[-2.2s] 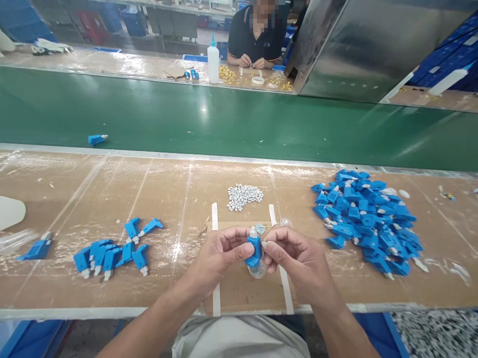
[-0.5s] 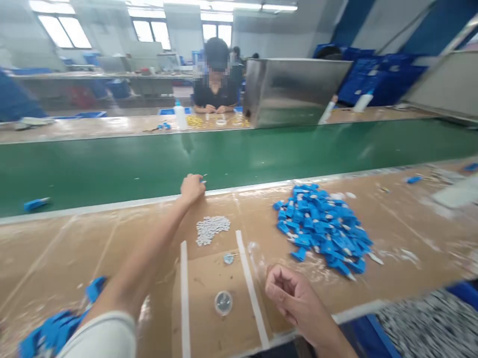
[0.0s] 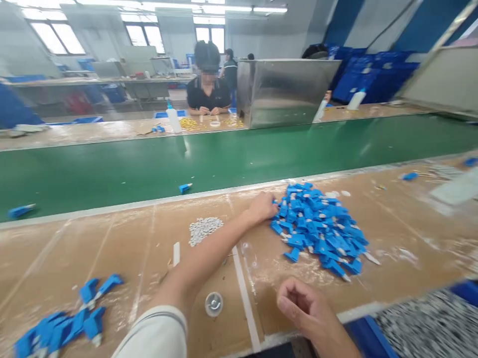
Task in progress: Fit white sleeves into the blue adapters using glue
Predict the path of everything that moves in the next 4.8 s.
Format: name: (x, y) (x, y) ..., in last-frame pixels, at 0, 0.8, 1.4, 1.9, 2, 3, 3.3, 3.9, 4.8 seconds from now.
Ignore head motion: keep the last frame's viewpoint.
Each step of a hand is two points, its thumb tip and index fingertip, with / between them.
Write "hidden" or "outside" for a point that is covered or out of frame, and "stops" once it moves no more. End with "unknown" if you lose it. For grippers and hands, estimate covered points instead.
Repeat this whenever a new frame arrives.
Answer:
blue adapter with white tip: hidden (192, 257) (191, 274) (197, 286) (198, 288) (195, 303) (196, 296) (192, 280) (190, 283)
thin wooden glue stick: (215, 304) (215, 304) (213, 316) (228, 294) (226, 290) (209, 289) (220, 284) (221, 314) (221, 314)
left hand: (281, 207)/(278, 206) (196, 258)/(195, 252) (190, 273)/(203, 266) (195, 280)/(208, 279) (196, 282)/(209, 283) (196, 294)/(205, 301) (195, 287)/(205, 290) (192, 273)/(194, 276) (190, 273)/(195, 282)
right hand: (278, 292)/(284, 307) (226, 300)/(226, 292) (218, 313)/(212, 315) (232, 286)/(232, 288) (232, 281)/(231, 283) (213, 290)/(207, 293) (222, 282)/(221, 283) (224, 239)/(224, 241) (218, 238)/(224, 243)

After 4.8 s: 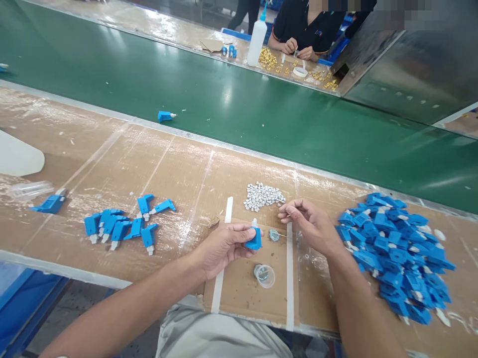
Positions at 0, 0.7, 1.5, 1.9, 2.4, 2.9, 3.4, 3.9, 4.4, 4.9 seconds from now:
blue adapter with white tip: (254, 239) (254, 241) (260, 250) (256, 250) (253, 242) (256, 246) (255, 244) (263, 245) (252, 139) (218, 126)
small white sleeve: (285, 208) (294, 209) (291, 243) (324, 244) (316, 239) (296, 241) (288, 242) (304, 253) hidden hidden
left hand: (261, 231)/(257, 239) (261, 232)/(260, 243) (270, 242)/(278, 247) (277, 237)/(284, 245) (286, 227)/(289, 237) (295, 244)/(294, 253) (291, 245)/(288, 255) (306, 254)/(302, 274) (303, 141)/(292, 148) (355, 224)/(359, 224)
right hand: (287, 206)/(285, 213) (297, 210)/(297, 206) (295, 245)/(293, 245) (329, 242)/(319, 244) (321, 238)/(316, 241) (302, 243)/(295, 249) (292, 245)/(286, 249) (308, 254)/(310, 261) (356, 254)/(340, 262) (400, 318)/(375, 322)

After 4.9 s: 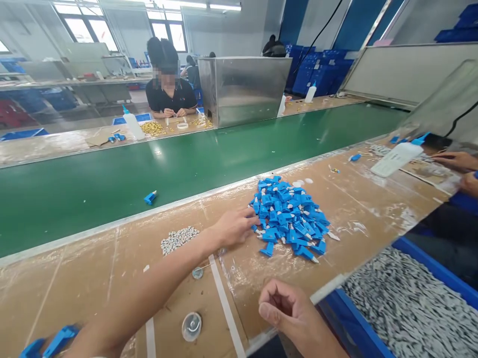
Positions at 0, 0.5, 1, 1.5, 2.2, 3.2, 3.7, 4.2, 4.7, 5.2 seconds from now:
blue adapter with white tip: hidden (235, 239) (158, 300) (156, 304) (177, 328) (173, 323) (165, 302) (162, 304) (165, 304) (162, 308)
thin wooden glue stick: (194, 326) (194, 326) (194, 326) (193, 337) (186, 310) (197, 307) (194, 336) stops
left hand: (250, 228)/(253, 226) (240, 238)/(237, 236) (158, 293)/(167, 290) (154, 299)/(155, 299) (173, 323)/(188, 316) (169, 318)/(182, 308) (166, 303)/(170, 291) (161, 300)/(170, 293) stops
right hand: (262, 304)/(269, 315) (255, 290)/(262, 302) (202, 320)/(204, 317) (194, 331)/(194, 341) (191, 304)/(195, 306) (197, 310)/(194, 311) (226, 262)/(225, 264) (205, 239)/(204, 242) (200, 243)/(202, 244) (191, 255)/(196, 258)

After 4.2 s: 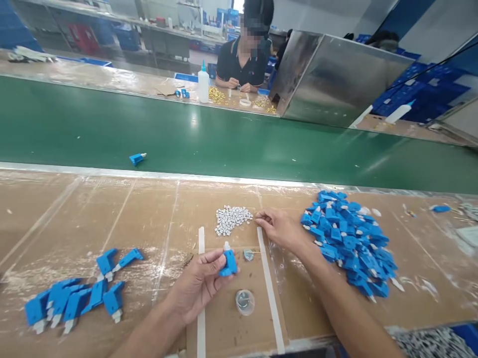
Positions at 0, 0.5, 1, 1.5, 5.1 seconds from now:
blue adapter with white tip: (229, 263) (231, 263) (230, 266) (238, 279) (163, 183)
small white sleeve: hidden hidden (254, 227) (246, 268) hidden
left hand: (230, 259)/(235, 256) (231, 259)/(234, 260) (232, 261)/(236, 259) (239, 271)/(245, 266) (301, 222)/(295, 228)
right hand: (262, 220)/(259, 222) (253, 221)/(252, 222) (253, 229)/(255, 233) (249, 267)/(249, 274) unknown

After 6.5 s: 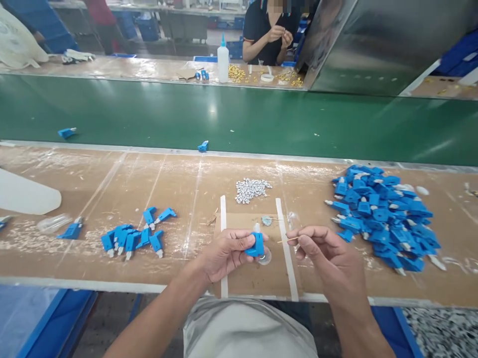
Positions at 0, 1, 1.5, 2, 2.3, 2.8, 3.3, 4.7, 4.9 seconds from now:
blue adapter with white tip: (256, 245) (263, 251) (232, 227) (231, 234) (233, 237) (241, 234) (243, 232) (261, 243) (262, 243)
thin wooden glue stick: (287, 240) (275, 242) (269, 252) (262, 254) stops
small white sleeve: hidden hidden hidden hidden (259, 193) (271, 205) (280, 217) (275, 221) (273, 221)
left hand: (257, 238)/(267, 239) (266, 244)/(272, 256) (234, 218)/(240, 216) (231, 218)/(236, 219) (230, 218)/(236, 219) (232, 219)/(240, 221) (235, 218)/(245, 222) (269, 220)/(277, 226) (269, 222)/(279, 224)
right hand: (300, 237)/(296, 238) (288, 246)/(282, 245) (278, 247)/(269, 248) (277, 192)/(273, 195) (266, 193)/(265, 197) (270, 201)/(271, 205) (282, 215)/(280, 218) (278, 220)/(275, 226) (276, 220)/(274, 226)

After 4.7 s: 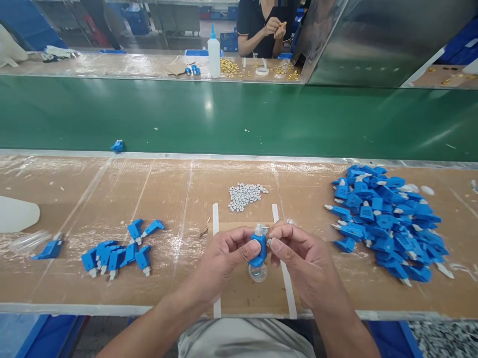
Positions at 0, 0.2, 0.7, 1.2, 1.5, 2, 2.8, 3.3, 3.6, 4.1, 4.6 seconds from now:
blue adapter with white tip: (258, 250) (259, 250) (261, 246) (267, 237) (229, 150) (198, 142) stops
blue adapter with white tip: hidden hidden hidden hidden hidden hidden (253, 220) (237, 245) (240, 244) (238, 236) (239, 245)
small white sleeve: (269, 242) (267, 242) (265, 243) (282, 236) hidden hidden hidden hidden hidden hidden hidden
left hand: (262, 242)/(272, 248) (262, 245)/(274, 245) (267, 247)/(276, 252) (284, 241)/(287, 252) (246, 149)/(243, 156) (336, 202)/(345, 195) (263, 229)/(248, 222) (234, 239)/(237, 245) (234, 244)/(242, 244) (232, 244)/(240, 222) (245, 261)/(234, 234)
right hand: (273, 241)/(269, 246) (270, 241)/(268, 247) (268, 243)/(267, 247) (287, 238)/(288, 244) (318, 246)/(314, 254) (351, 283)/(342, 293) (281, 273)/(280, 273) (262, 285)/(260, 284) unknown

